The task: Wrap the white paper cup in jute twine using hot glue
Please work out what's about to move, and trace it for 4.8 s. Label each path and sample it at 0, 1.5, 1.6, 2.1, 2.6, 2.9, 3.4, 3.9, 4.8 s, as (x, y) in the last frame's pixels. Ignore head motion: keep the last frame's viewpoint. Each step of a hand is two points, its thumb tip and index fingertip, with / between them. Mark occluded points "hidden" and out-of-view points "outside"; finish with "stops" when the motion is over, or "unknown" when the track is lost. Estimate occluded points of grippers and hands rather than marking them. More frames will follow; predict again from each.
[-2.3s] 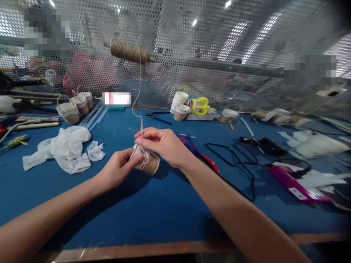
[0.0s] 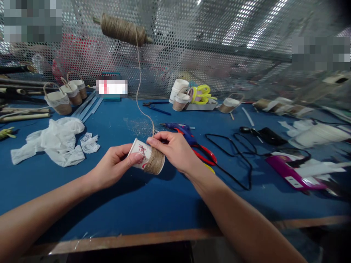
white paper cup partly wrapped in twine: (148, 157) (137, 149) (140, 155) (143, 166) (135, 152) (135, 151) (136, 147) stops
blue hot glue gun: (185, 132) (185, 132) (185, 132) (185, 132) (184, 131) (182, 128) (176, 135) (176, 141) (176, 142)
jute twine strand: (137, 99) (129, 96) (130, 96) (131, 96) (129, 90) stops
left hand: (141, 155)/(145, 160) (140, 154)/(139, 148) (143, 158)/(142, 153) (143, 158)/(139, 169) (136, 145)/(136, 152) (136, 145)/(137, 152) (135, 147)/(135, 156) (135, 147)/(134, 157) (135, 147)/(132, 157)
right hand: (147, 140)/(149, 146) (141, 156)/(141, 140) (146, 144)/(143, 140) (138, 150)/(136, 147) (182, 124)/(188, 129) (182, 134)/(184, 134) (165, 149)/(166, 151) (165, 153)/(174, 161) (165, 153)/(170, 158)

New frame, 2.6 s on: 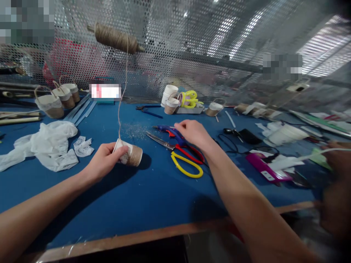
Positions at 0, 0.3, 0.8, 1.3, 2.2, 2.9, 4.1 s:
blue hot glue gun: (174, 133) (173, 130) (167, 137) (167, 142) stops
right hand: (173, 126)/(178, 131) (173, 136)/(175, 135) (158, 150)/(158, 152) (158, 153)/(165, 160) (157, 154)/(162, 158) stops

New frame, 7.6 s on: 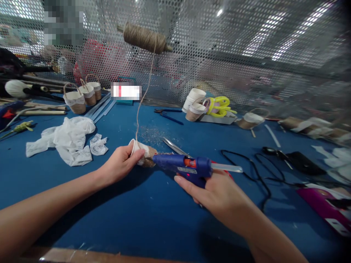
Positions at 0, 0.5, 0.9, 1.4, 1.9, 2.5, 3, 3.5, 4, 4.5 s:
white paper cup partly wrapped in twine: (143, 154) (143, 154) (143, 154) (145, 156) (147, 159) (144, 155) (144, 155) (148, 162) (150, 165) (157, 173)
blue hot glue gun: (187, 167) (189, 162) (187, 167) (194, 162) (194, 162) (194, 163) (199, 131) (200, 137) (200, 147) (200, 147)
jute twine strand: (145, 95) (145, 95) (145, 95) (145, 95) (145, 95) (145, 95) (145, 95) (145, 95) (156, 99) (159, 103)
left hand: (145, 150)/(150, 153) (144, 152)/(146, 159) (145, 151)/(150, 153) (145, 155)/(147, 162) (146, 159)/(146, 167) (143, 153)/(145, 160) (143, 151)/(147, 157) (148, 160)/(146, 169) (152, 158)/(153, 167) (156, 167)/(157, 176)
right hand: (177, 174)/(178, 179) (176, 172)/(184, 188) (177, 177)/(194, 196) (180, 172)/(204, 199) (180, 169)/(199, 191) (180, 171)/(188, 184) (196, 136)/(200, 147) (168, 137)/(168, 146) (162, 142)/(162, 144) (164, 147)/(165, 151)

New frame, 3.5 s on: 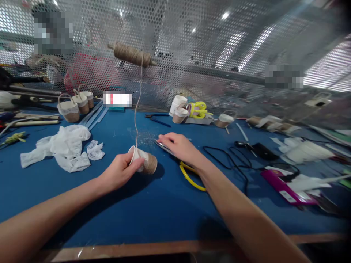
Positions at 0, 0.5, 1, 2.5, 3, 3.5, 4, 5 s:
white paper cup partly wrapped in twine: (143, 161) (146, 163) (151, 168) (150, 166) (146, 155) (142, 158) stops
blue hot glue gun: (184, 136) (184, 144) (184, 144) (184, 144) (184, 144) (184, 144) (184, 144) (183, 150)
jute twine strand: (137, 104) (146, 107) (149, 109) (146, 111) (143, 108) stops
left hand: (143, 159)/(142, 167) (147, 155)/(148, 164) (151, 162)/(151, 171) (145, 168)/(147, 176) (143, 154)/(149, 156) (146, 164)/(145, 156) (146, 165)/(146, 158) (145, 166)/(145, 160)
right hand: (159, 138)/(159, 146) (154, 142)/(154, 143) (156, 146)/(157, 149) (156, 146)/(151, 152) (152, 161)/(150, 146) (151, 160)/(148, 151) (182, 137)/(182, 138) (173, 161)/(178, 167)

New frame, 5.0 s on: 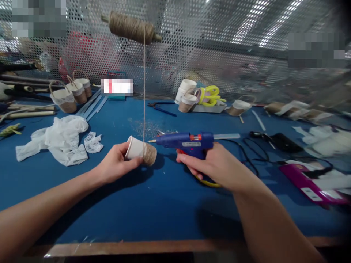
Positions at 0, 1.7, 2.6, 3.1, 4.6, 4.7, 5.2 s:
blue hot glue gun: (190, 143) (187, 155) (188, 159) (188, 160) (188, 150) (187, 150) (185, 148)
right hand: (177, 156)/(183, 162) (177, 166)/(191, 179) (199, 167)/(179, 169) (193, 167)/(181, 172) (177, 159)/(193, 176) (177, 159)/(193, 175) (176, 158)/(191, 172)

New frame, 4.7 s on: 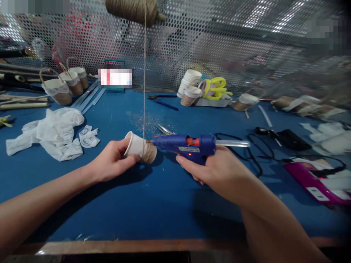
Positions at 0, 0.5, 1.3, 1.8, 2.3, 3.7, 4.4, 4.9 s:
blue hot glue gun: (190, 146) (187, 144) (193, 149) (189, 145) (191, 152) hidden (196, 122) (189, 125)
right hand: (178, 156)/(195, 174) (177, 155)/(192, 170) (185, 166)/(200, 182) (177, 156)/(190, 166) (199, 163)/(179, 165) unknown

